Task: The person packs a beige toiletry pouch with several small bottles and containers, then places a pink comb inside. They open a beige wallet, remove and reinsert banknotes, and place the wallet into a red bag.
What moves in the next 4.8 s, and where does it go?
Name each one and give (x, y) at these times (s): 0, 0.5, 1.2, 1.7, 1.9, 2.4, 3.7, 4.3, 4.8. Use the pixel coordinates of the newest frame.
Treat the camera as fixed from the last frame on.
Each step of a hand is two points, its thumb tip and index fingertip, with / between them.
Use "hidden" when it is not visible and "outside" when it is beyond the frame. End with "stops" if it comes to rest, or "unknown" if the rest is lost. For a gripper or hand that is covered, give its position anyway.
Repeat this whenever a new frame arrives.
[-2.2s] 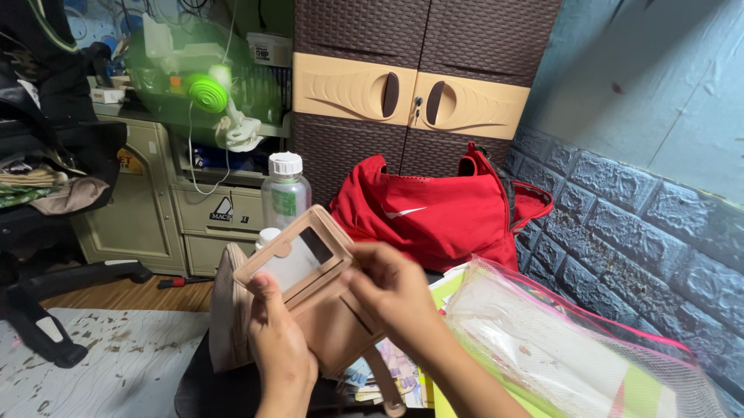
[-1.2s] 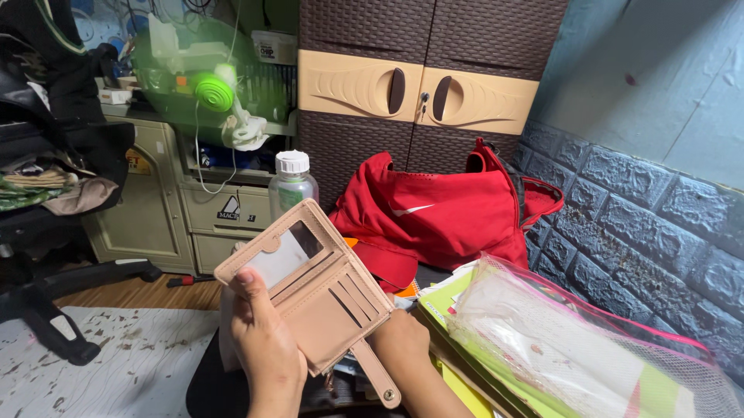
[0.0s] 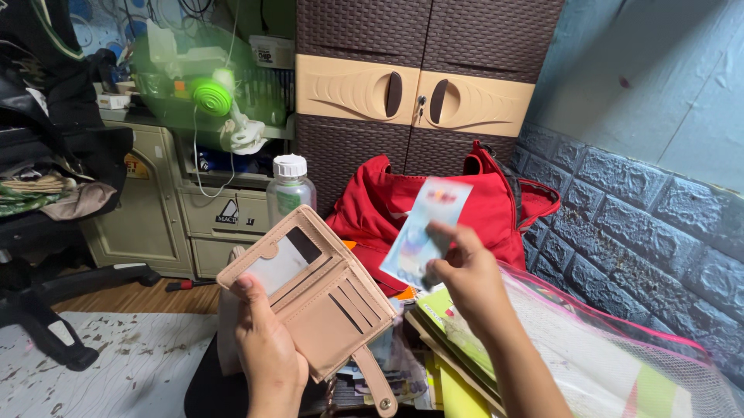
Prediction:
beige wallet: (308, 291) (322, 296) (342, 303) (348, 307) (351, 307) (352, 309) (366, 311) (379, 308) (368, 306)
blue 1000 banknote: (425, 232) (395, 234) (401, 265) (403, 267) (405, 272) (411, 300) (426, 306) (433, 299) (419, 293)
left hand: (239, 282)/(270, 269) (257, 279)/(287, 271) (286, 278)/(292, 266) (302, 276)/(315, 272) (303, 272)/(320, 270) (311, 268)/(327, 273) (327, 269)/(335, 275) (351, 276)/(360, 285) (341, 275)/(352, 287)
right hand: (432, 264)/(431, 227) (406, 288)/(395, 224) (408, 260)/(432, 235) (398, 278)/(386, 271) (398, 284)/(387, 286) (403, 289)/(392, 298) (420, 282)/(406, 295) (424, 277)/(408, 293) (414, 268)/(384, 290)

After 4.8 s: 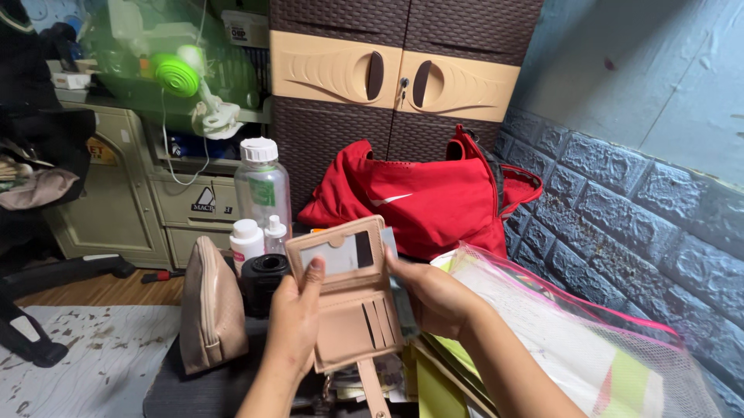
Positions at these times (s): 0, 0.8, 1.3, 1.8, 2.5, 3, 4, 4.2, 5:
beige wallet: (345, 293) (347, 291) (352, 298) (363, 301) (368, 308) (366, 309) (299, 274) stops
blue 1000 banknote: (396, 279) (392, 259) (388, 250) hidden hidden hidden hidden hidden hidden
left hand: (316, 261)/(329, 274) (314, 260)/(324, 274) (318, 267)/(333, 268) (331, 270)/(346, 274) (338, 272)/(350, 266) (339, 275)/(352, 268) (263, 247)/(273, 235) (261, 244)/(275, 238) (264, 246)/(282, 241)
right hand: (390, 253)/(361, 276) (369, 287)/(365, 274) (371, 290)/(364, 263) (383, 284)/(383, 256) (384, 287)/(368, 259) (382, 280)/(369, 263) (356, 307)/(369, 289) (342, 308)/(347, 285) (392, 292)/(381, 269)

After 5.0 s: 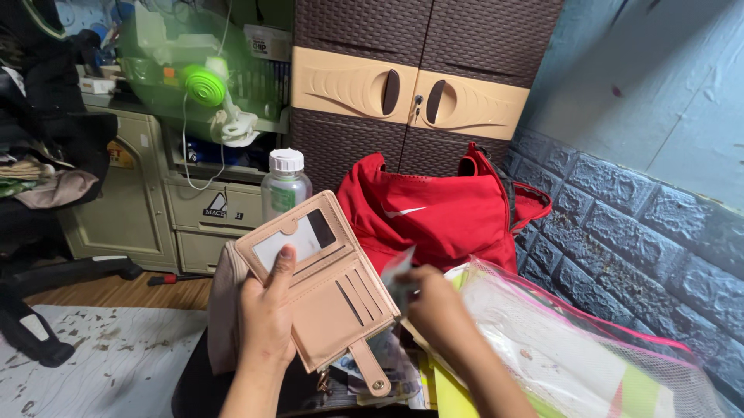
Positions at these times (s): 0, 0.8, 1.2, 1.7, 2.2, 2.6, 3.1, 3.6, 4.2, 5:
beige wallet: (319, 280) (342, 292) (350, 277) (364, 271) (375, 276) (379, 279) (376, 279) (374, 277) (376, 279) (367, 279)
blue 1000 banknote: (398, 279) (460, 206) (459, 224) (435, 232) (480, 224) (467, 227) (437, 238) (440, 250) (437, 252) (422, 268)
left hand: (286, 251)/(301, 246) (277, 261)/(302, 246) (308, 246)/(291, 261) (385, 252)/(320, 238) (374, 251)/(344, 239) (385, 257)/(349, 240) (391, 257)/(350, 240) (400, 262)/(347, 243) (399, 261)/(344, 245) (392, 258)/(336, 245)
right hand: (405, 302)/(395, 278) (435, 281)/(473, 206) (422, 287)/(475, 225) (413, 309)/(453, 243) (449, 291)/(499, 226) (452, 283)/(488, 233) (427, 305)/(451, 249) (433, 291)/(495, 237) (432, 279)/(468, 235) (432, 279)/(418, 265)

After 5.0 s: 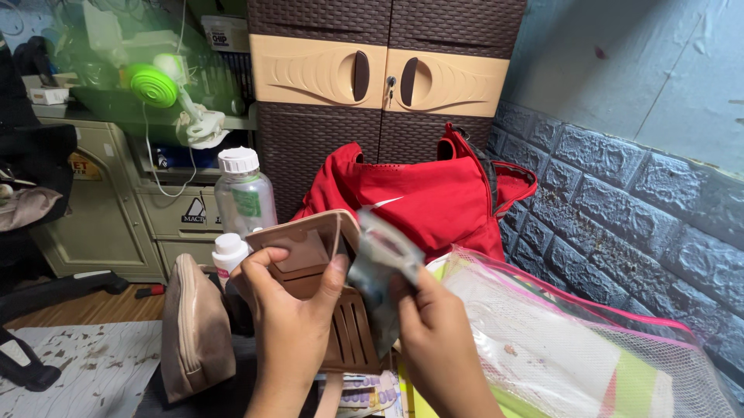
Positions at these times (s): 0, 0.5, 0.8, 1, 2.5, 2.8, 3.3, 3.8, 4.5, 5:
beige wallet: (319, 291) (327, 297) (334, 303) (334, 305) (338, 314) (338, 315) (330, 305) (336, 311) stops
blue 1000 banknote: (382, 273) (390, 267) (406, 264) (404, 273) (405, 309) (403, 313) (389, 279) (398, 279) (386, 272) (394, 277)
left hand: (344, 266)/(284, 256) (368, 281)/(293, 251) (318, 255)/(307, 254) (320, 258)/(304, 260) (326, 266)/(305, 274) (324, 268)/(308, 275) (308, 255)/(298, 263) (321, 262)/(302, 267) (311, 262)/(303, 261) (313, 263)/(304, 265)
right hand: (394, 284)/(379, 269) (375, 284)/(355, 280) (398, 266)/(371, 289) (389, 283)/(370, 299) (392, 279)/(377, 289) (384, 285)/(368, 294) (384, 267)/(360, 278) (370, 292)/(355, 284) (363, 299)/(342, 284) (370, 281)/(354, 281)

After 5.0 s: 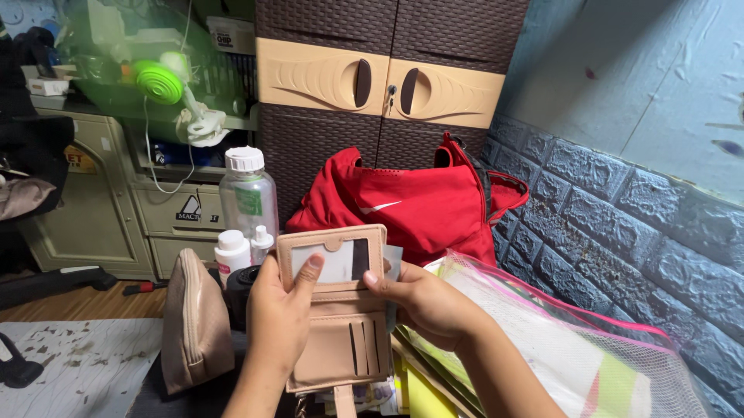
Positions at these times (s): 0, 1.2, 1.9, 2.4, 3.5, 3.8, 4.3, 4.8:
beige wallet: (336, 304) (339, 301) (330, 286) (329, 291) (347, 236) (398, 250) (329, 267) (260, 332)
left hand: (318, 256)/(308, 259) (315, 258)/(317, 253) (298, 248)/(301, 257) (302, 250)/(301, 256) (261, 253)/(227, 227) (381, 266)/(341, 228) (278, 278)/(296, 255) (222, 324)/(235, 308)
right hand: (371, 275)/(355, 276) (355, 273)/(345, 271) (360, 263)/(360, 261) (344, 291)/(340, 284) (383, 276)/(384, 240) (420, 263)/(419, 234) (385, 284)/(428, 225) (342, 326)/(320, 300)

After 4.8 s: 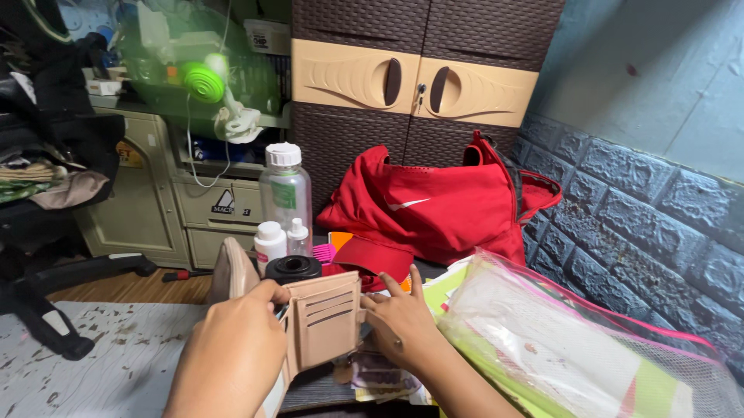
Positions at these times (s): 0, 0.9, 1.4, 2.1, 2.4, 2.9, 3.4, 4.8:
beige wallet: (305, 323) (355, 326) (356, 324) (351, 332) (346, 323) (342, 316) (344, 314) (344, 308)
blue 1000 banknote: (365, 330) (404, 271) (393, 274) (367, 292) (367, 283) (362, 272) (362, 270) (312, 321)
left hand: (270, 313)/(281, 298) (322, 321)/(331, 298) (337, 349)/(326, 295) (335, 333)/(325, 302) (329, 336)/(317, 353) (337, 346)/(315, 324) (329, 339)/(323, 323) (321, 338)/(323, 317)
right hand: (377, 322)/(355, 296) (418, 262)/(410, 249) (406, 266)/(397, 254) (375, 285)/(373, 266) (383, 280)/(382, 260) (390, 270)/(385, 250) (390, 261)/(388, 248) (366, 301)/(341, 285)

